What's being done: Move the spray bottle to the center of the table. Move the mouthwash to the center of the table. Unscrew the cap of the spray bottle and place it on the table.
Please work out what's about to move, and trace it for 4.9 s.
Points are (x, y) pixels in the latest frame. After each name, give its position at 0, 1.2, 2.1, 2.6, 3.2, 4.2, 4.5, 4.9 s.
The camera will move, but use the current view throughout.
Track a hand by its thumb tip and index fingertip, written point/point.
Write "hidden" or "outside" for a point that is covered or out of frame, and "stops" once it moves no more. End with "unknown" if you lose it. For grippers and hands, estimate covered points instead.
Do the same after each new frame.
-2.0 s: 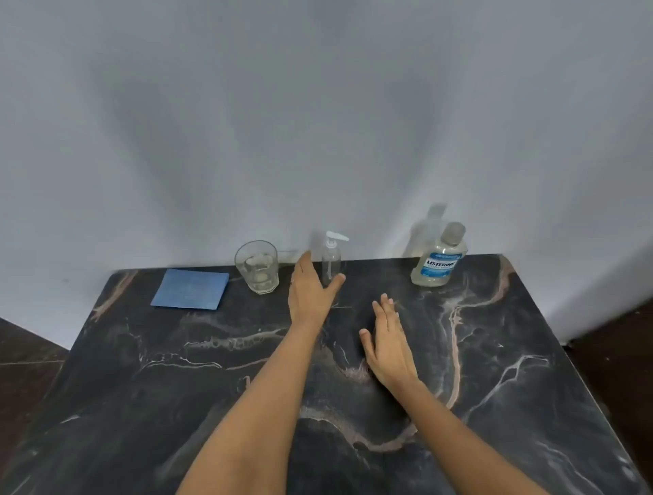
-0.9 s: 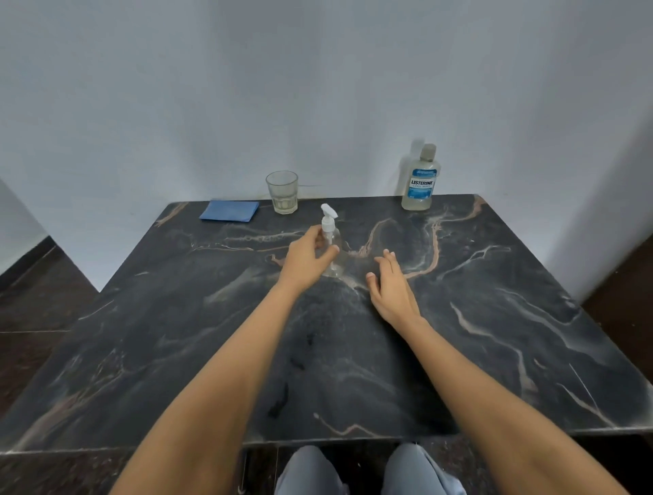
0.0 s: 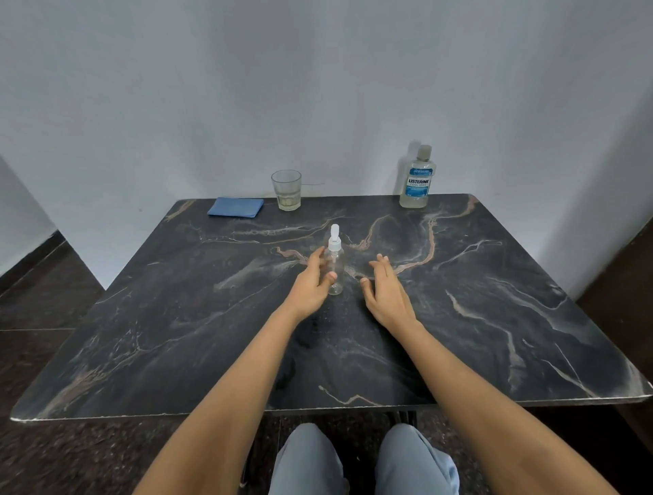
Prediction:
white pump nozzle with tube: (335, 239) (334, 239) (334, 239) (334, 239) (338, 241) (337, 244) (360, 203) (379, 258)
Listerine mouthwash bottle: (417, 183) (417, 183) (454, 244) (466, 265) stops
translucent white mouthwash cap: (424, 152) (424, 152) (471, 207) (479, 225) stops
left hand: (335, 275)/(324, 249) (395, 254)/(396, 250) (399, 260)/(393, 255) (398, 290)/(376, 265) (346, 285)/(336, 273) (346, 289)/(335, 275) (350, 287)/(335, 273) (354, 290)/(332, 271)
right hand: (365, 277)/(371, 262) (418, 202)/(437, 184) (446, 263)/(451, 245) (458, 289)/(466, 269) (340, 271)/(352, 255) (337, 258)/(337, 248) (355, 210)/(353, 199) (378, 266)/(381, 265)

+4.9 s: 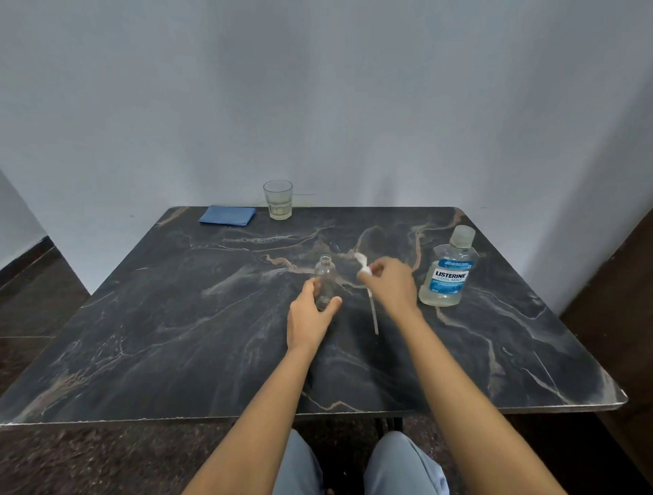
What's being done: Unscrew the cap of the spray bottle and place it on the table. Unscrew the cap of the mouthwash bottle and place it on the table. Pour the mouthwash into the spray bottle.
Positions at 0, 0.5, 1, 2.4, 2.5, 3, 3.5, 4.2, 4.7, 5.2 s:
white pump nozzle with tube: (364, 266) (358, 295) stops
Listerine mouthwash bottle: (448, 275) (448, 275) (450, 275) (436, 281) (439, 283) (433, 280) stops
translucent white mouthwash cap: (462, 236) (462, 236) (464, 233) hidden hidden hidden hidden (455, 231) (478, 292) (476, 310)
left hand: (340, 297)/(319, 279) (330, 285)/(301, 271) (449, 289)/(415, 260) (450, 288)/(443, 274) (452, 288)/(443, 274) (448, 286)/(440, 273) (447, 293)/(438, 277) (444, 297)/(442, 279) (442, 296)/(413, 266) (347, 292)/(312, 266)
right hand: (363, 274)/(367, 273) (358, 285)/(373, 282) (454, 225)/(477, 232) (422, 223)/(458, 240) (417, 224)/(459, 245) (433, 220)/(453, 241) (428, 236)/(445, 242) (462, 238)/(440, 233) (470, 295)/(480, 291) (467, 295)/(482, 265)

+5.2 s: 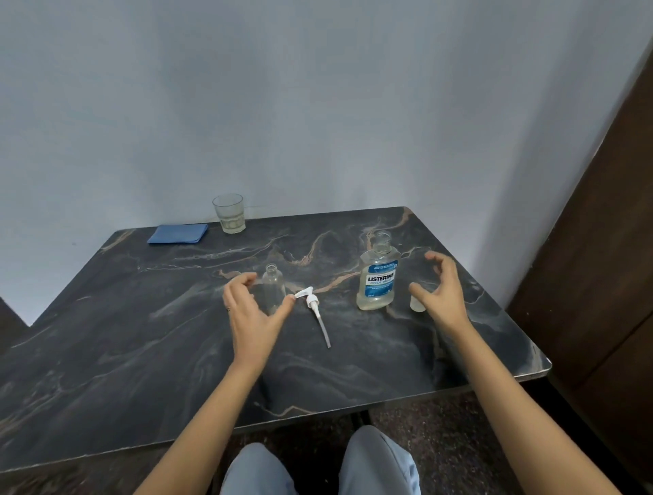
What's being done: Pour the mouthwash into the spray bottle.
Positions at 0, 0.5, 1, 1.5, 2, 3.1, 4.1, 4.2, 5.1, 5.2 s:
Listerine mouthwash bottle: (379, 278) (371, 279) (323, 272) (317, 269) (316, 264) (317, 259) stops
left hand: (294, 298)/(258, 276) (289, 300)/(278, 285) stops
right hand: (409, 288)/(420, 258) (366, 288)/(376, 265) (326, 287)/(323, 255) (323, 281)/(314, 247) (325, 272)/(310, 241) (325, 266)/(307, 235) stops

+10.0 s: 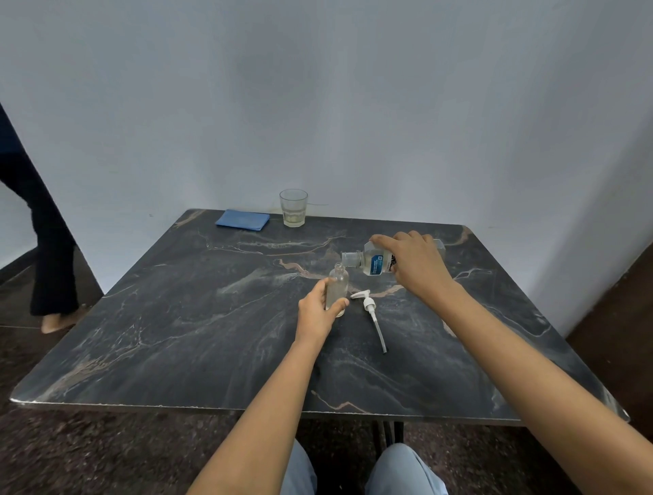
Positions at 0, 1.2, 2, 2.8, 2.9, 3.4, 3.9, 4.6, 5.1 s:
Listerine mouthwash bottle: (389, 257) (389, 257) (388, 256) (388, 256) (388, 256) (388, 254) (388, 254) (384, 269) (419, 281)
right hand: (395, 258)/(374, 231) (395, 255)/(373, 229) (393, 257)/(373, 230) (397, 254)/(372, 229) (397, 254)/(372, 228) (396, 253)/(371, 229) (396, 253)/(371, 228) (393, 281)/(378, 248) (416, 286)/(432, 266)

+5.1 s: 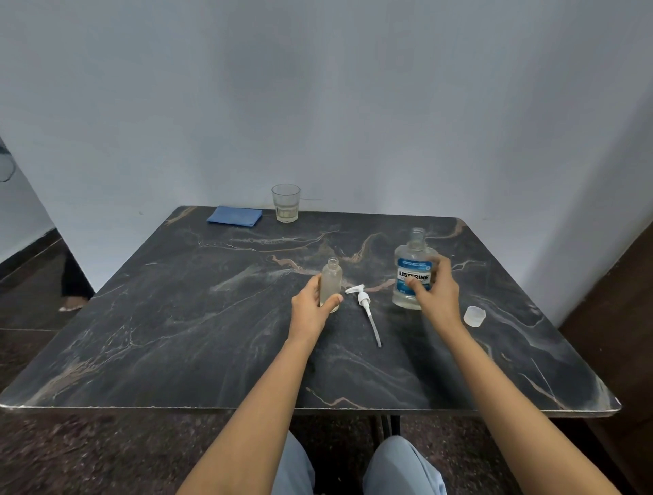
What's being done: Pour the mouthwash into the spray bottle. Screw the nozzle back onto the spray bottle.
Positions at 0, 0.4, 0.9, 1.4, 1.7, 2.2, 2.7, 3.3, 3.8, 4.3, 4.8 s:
white pump nozzle with tube: (363, 298) (363, 298) (361, 295) (374, 226) (362, 199) (344, 226) (338, 247) (335, 255) stops
right hand: (410, 280)/(426, 259) (410, 290)/(436, 267) (356, 301)/(364, 284) (373, 230)/(374, 220) (358, 207)/(358, 194) (341, 229)/(340, 222) (337, 254)/(335, 239) (333, 262)/(332, 250) (344, 265)/(334, 246) (342, 263)/(337, 245) (339, 262)/(334, 246)

